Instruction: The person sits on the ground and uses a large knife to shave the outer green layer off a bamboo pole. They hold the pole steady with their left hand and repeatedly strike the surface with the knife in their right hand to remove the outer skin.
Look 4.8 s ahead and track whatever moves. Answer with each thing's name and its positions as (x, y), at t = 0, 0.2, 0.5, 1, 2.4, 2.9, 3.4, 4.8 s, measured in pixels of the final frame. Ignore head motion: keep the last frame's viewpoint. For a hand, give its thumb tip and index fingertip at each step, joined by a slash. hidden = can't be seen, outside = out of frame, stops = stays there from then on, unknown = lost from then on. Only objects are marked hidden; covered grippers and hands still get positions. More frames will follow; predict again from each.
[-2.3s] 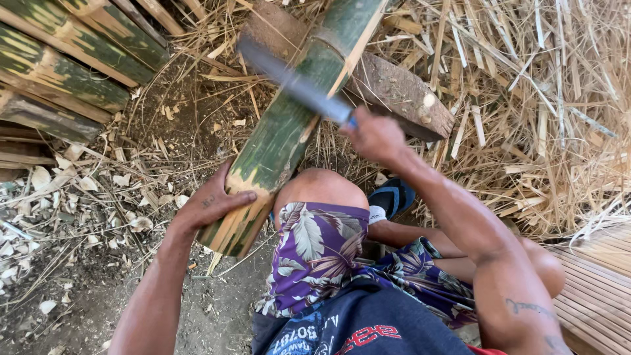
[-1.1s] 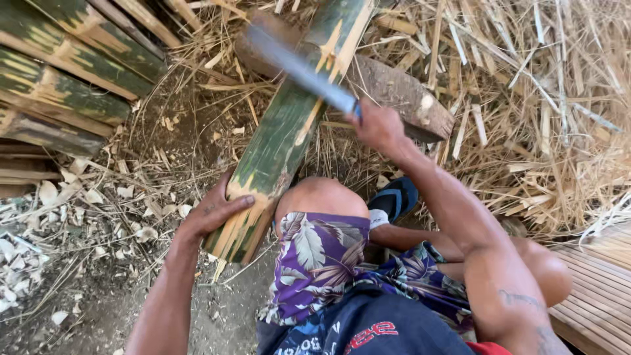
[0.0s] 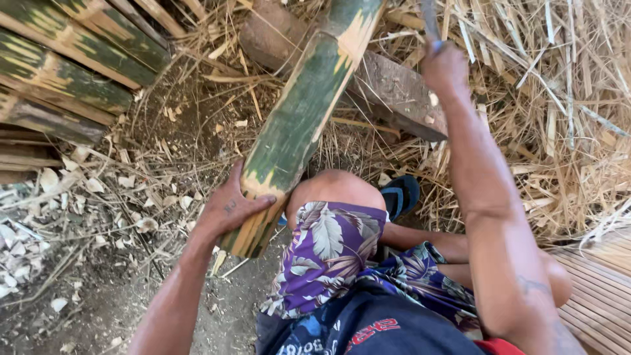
large knife with blue handle: (431, 22) (355, 40) (338, 38) (455, 8) (290, 95) (320, 80) (297, 111) (407, 77)
left hand: (273, 203)/(238, 160) (277, 200)/(236, 154) (282, 199)/(241, 151) (272, 200)/(249, 156) (274, 196)/(252, 152) (275, 195)/(249, 151) (275, 193)/(252, 150) (302, 141)/(264, 86)
right hand: (422, 43)/(428, 60) (376, 74)/(395, 73) (369, 83)/(387, 81) (451, 24)/(455, 47) (341, 127)/(359, 119) (376, 103)/(384, 103) (346, 116)/(366, 114) (398, 125)/(390, 141)

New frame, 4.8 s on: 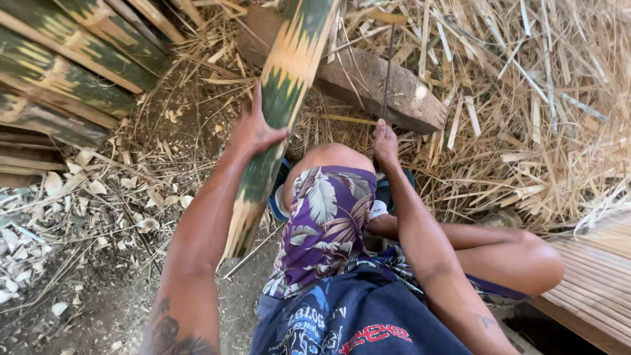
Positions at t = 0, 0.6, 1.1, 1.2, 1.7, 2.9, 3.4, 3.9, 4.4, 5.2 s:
green bamboo pole: (278, 104) (240, 146) (237, 148) (240, 149) (242, 146) (240, 140) stops
large knife with blue handle: (388, 74) (362, 64) (262, 101) (283, 47) outside (255, 128) outside (272, 34) outside outside
left hand: (288, 133)/(251, 80) (249, 194)/(206, 156) (254, 178)/(208, 152) (255, 179)/(209, 153) (253, 182)/(209, 154) (242, 176)/(206, 153) stops
right hand: (382, 120)/(375, 136) (366, 119)/(382, 114) (292, 115)/(315, 92) (303, 76)/(328, 66) (360, 12)/(379, 18) (302, 107)/(319, 101) (348, 18)/(368, 30) (307, 65)/(328, 51) (341, 15)/(367, 5) (382, 26)/(401, 29)

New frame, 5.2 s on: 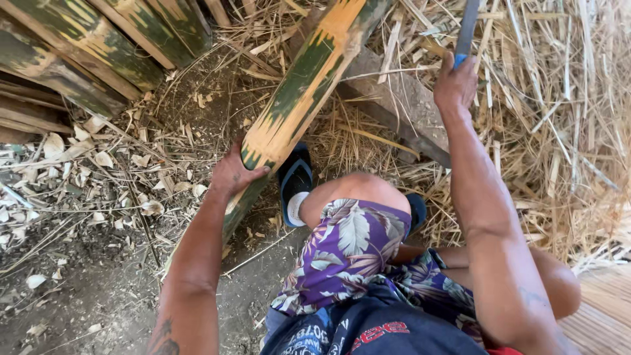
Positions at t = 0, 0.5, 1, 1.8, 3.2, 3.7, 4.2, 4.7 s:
green bamboo pole: (274, 134) (286, 143) (286, 146) (291, 147) (298, 149) (297, 149) (300, 146) (312, 149)
large knife with blue handle: (467, 28) (327, 77) (311, 135) (333, 80) (446, 35) (368, 51) (337, 115) (376, 59)
left hand: (270, 173)/(240, 139) (281, 179)/(256, 136) (280, 181)/(253, 142) (288, 186)/(255, 148) (296, 189)/(261, 151) (300, 187)/(265, 153) (299, 188)/(264, 152) (297, 191)/(277, 152)
right hand: (441, 52)/(457, 59) (354, 119)/(377, 111) (352, 147)/(368, 127) (360, 116)/(382, 103) (440, 55)/(457, 63) (387, 84)/(415, 83) (381, 117)/(402, 110) (379, 113)/(394, 114)

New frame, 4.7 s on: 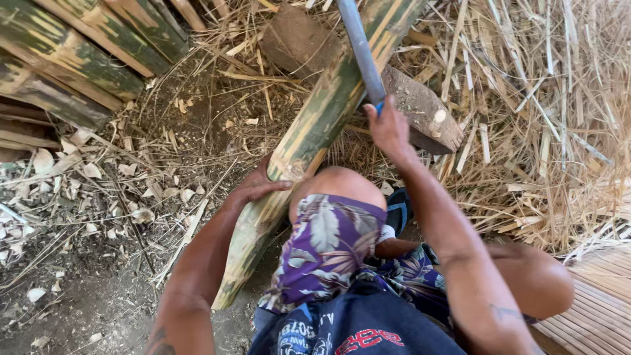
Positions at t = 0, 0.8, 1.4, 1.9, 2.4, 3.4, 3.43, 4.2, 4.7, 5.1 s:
green bamboo pole: (304, 146) (289, 141) (287, 142) (284, 141) (285, 142) (284, 137) (282, 139) (293, 144) stops
large knife with blue handle: (362, 51) (359, 66) (306, 141) (418, 40) (332, 97) (403, 40) (394, 43) (322, 105) (328, 118) (327, 87)
left hand: (291, 189)/(270, 151) (288, 181)/(251, 140) (288, 178)/(252, 139) (285, 177)/(251, 138) (285, 175)/(252, 138) (285, 170)/(251, 132) (284, 171)/(251, 133) (290, 179)/(259, 140) (292, 178)/(260, 141) (297, 184)/(261, 148)
right hand: (368, 106)/(384, 106) (373, 113)/(389, 112) (349, 142)/(366, 129) (427, 80)/(437, 92) (361, 133)/(387, 128) (404, 80)/(420, 79) (403, 84)/(422, 81) (355, 139)/(374, 133) (368, 133)/(388, 128) (364, 122)/(380, 120)

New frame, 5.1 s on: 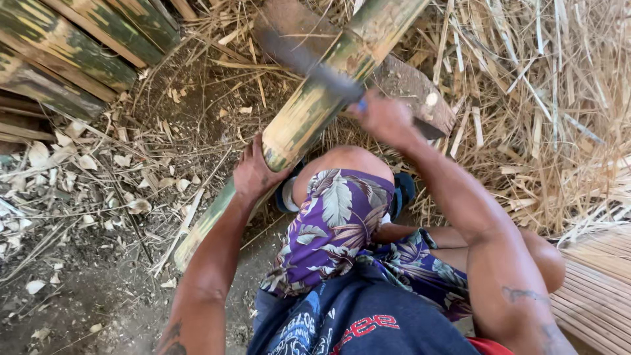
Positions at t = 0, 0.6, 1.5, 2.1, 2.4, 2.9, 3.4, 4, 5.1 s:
green bamboo pole: (289, 133) (291, 137) (296, 136) (298, 135) (297, 133) (283, 127) (266, 126) (265, 125) (265, 116)
large knife with blue handle: (317, 71) (412, 34) (369, 67) (389, 46) (453, 36) (365, 53) (342, 48) (316, 84) (334, 34)
left hand: (290, 171)/(253, 135) (295, 168)/(257, 132) (299, 170)/(262, 134) (298, 172)/(262, 136) (297, 167)/(261, 136) (282, 148)/(263, 120) (273, 157)/(239, 114) (274, 154)/(235, 115) (271, 148)/(234, 110)
right hand: (355, 106)/(372, 104) (416, 72)/(432, 85) (394, 110)/(414, 92) (420, 83)/(442, 81) (431, 78)/(441, 82) (341, 90)/(363, 86) (356, 96)/(372, 96) (356, 101)/(367, 94) (353, 79)/(372, 77)

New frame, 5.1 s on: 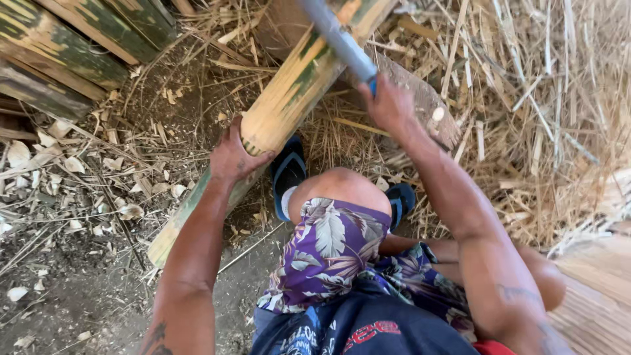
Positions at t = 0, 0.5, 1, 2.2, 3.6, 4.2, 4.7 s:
green bamboo pole: (268, 123) (269, 128) (270, 131) (284, 139) (278, 134) (275, 133) (259, 134)
large knife with blue handle: (341, 41) (359, 37) (360, 66) (457, 33) (405, 34) (446, 34) (358, 2)
left hand: (273, 156)/(236, 116) (273, 159)/(238, 117) (273, 159)/(241, 119) (288, 169)/(254, 130) (279, 167)/(253, 125) (275, 161)/(250, 117) (288, 151)/(297, 146)
right hand: (359, 89)/(379, 87) (374, 81)/(390, 83) (383, 104)/(401, 98) (433, 52)/(438, 67) (402, 64)/(414, 69) (428, 64)/(447, 69) (363, 39)/(387, 22)

